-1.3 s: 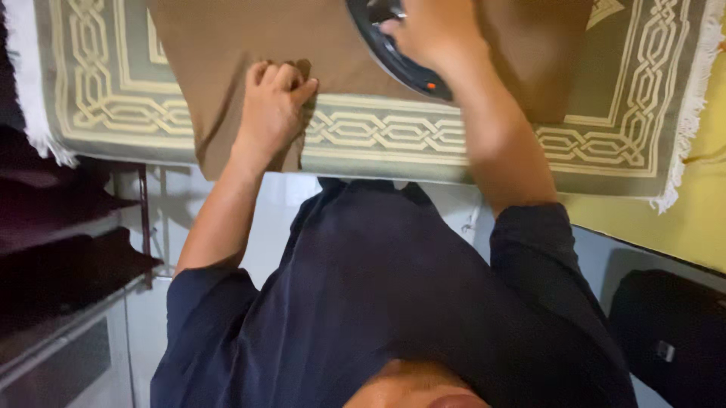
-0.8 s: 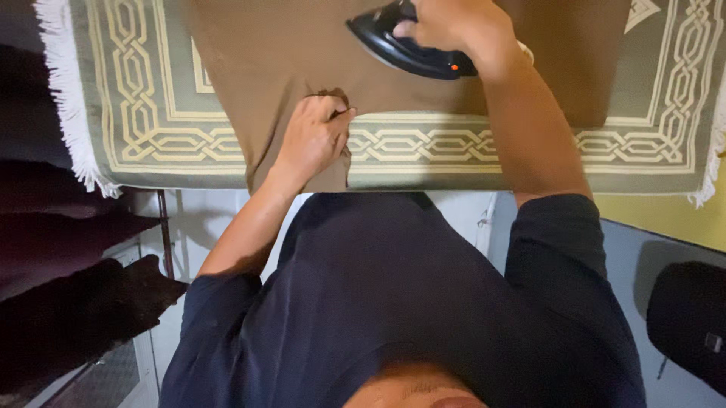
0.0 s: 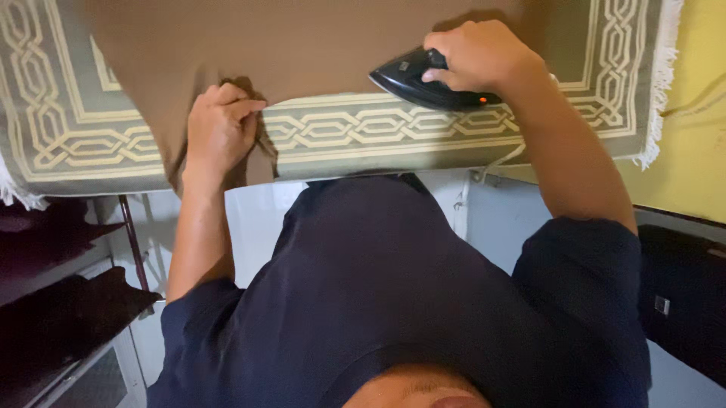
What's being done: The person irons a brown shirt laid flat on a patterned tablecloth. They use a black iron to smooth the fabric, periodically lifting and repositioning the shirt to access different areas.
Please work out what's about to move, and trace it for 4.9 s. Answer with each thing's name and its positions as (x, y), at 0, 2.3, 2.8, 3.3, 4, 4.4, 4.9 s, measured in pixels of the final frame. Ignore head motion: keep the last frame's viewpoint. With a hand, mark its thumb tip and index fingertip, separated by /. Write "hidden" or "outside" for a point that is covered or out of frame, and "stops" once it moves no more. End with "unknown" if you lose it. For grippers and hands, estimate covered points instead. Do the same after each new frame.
black clothes iron: (437, 79) hidden hidden outside outside outside outside
left hand: (254, 111)/(262, 108) (414, 30)/outside (413, 29)/outside (415, 34)/outside outside outside outside

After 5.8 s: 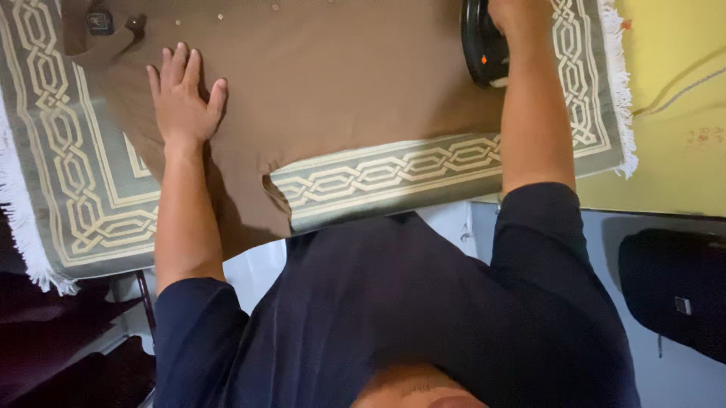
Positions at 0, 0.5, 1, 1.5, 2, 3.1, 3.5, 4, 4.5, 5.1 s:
black clothes iron: (484, 36) (449, 75) (429, 51) (373, 60) (379, 102) (302, 85) (288, 77) (246, 90) (246, 107) (241, 124)
left hand: (222, 82)/(194, 52) (230, 95)/(196, 60) (218, 95)/(192, 65) (211, 93)/(170, 57) (190, 104)/(163, 77) (173, 106)/(148, 89) (169, 108)/(138, 91) (168, 114)/(133, 92) (162, 104)/(132, 90) (230, 196)/(184, 168)
right hand: (486, 3)/outside (443, 52)/(467, 36) (417, 22)/(443, 3) (361, 33)/(386, 12) (367, 79)/(388, 58) (283, 61)/(302, 42) (266, 53)/(286, 33) (222, 69)/(237, 49) (221, 87)/(230, 60) (219, 111)/(224, 85)

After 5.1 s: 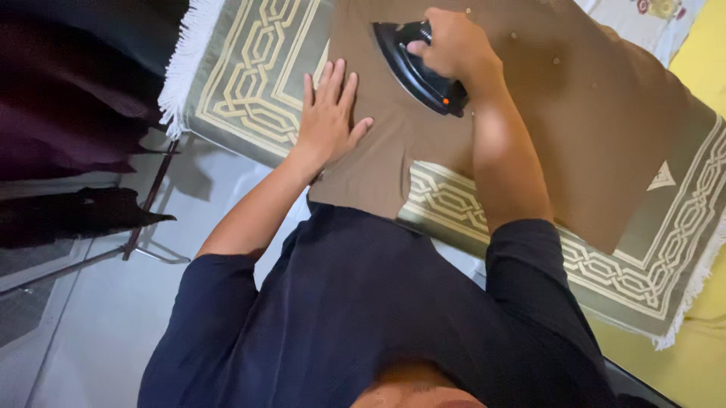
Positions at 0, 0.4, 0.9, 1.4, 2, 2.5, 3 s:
black clothes iron: (420, 66) (417, 30) (395, 61) (408, 39) (432, 108) (487, 126) (480, 94)
left hand: (370, 121)/(351, 72) (373, 128)/(351, 83) (372, 127)/(353, 96) (358, 119)/(339, 90) (367, 24)/outside (393, 61)/(385, 15) (421, 91)/(403, 40)
right hand: (414, 42)/(431, 23) (409, 6)/(414, 3) (389, 51)/(398, 27) (393, 23)/(411, 14) (422, 99)/(439, 81) (486, 112)/(507, 99) (478, 86)/(492, 74)

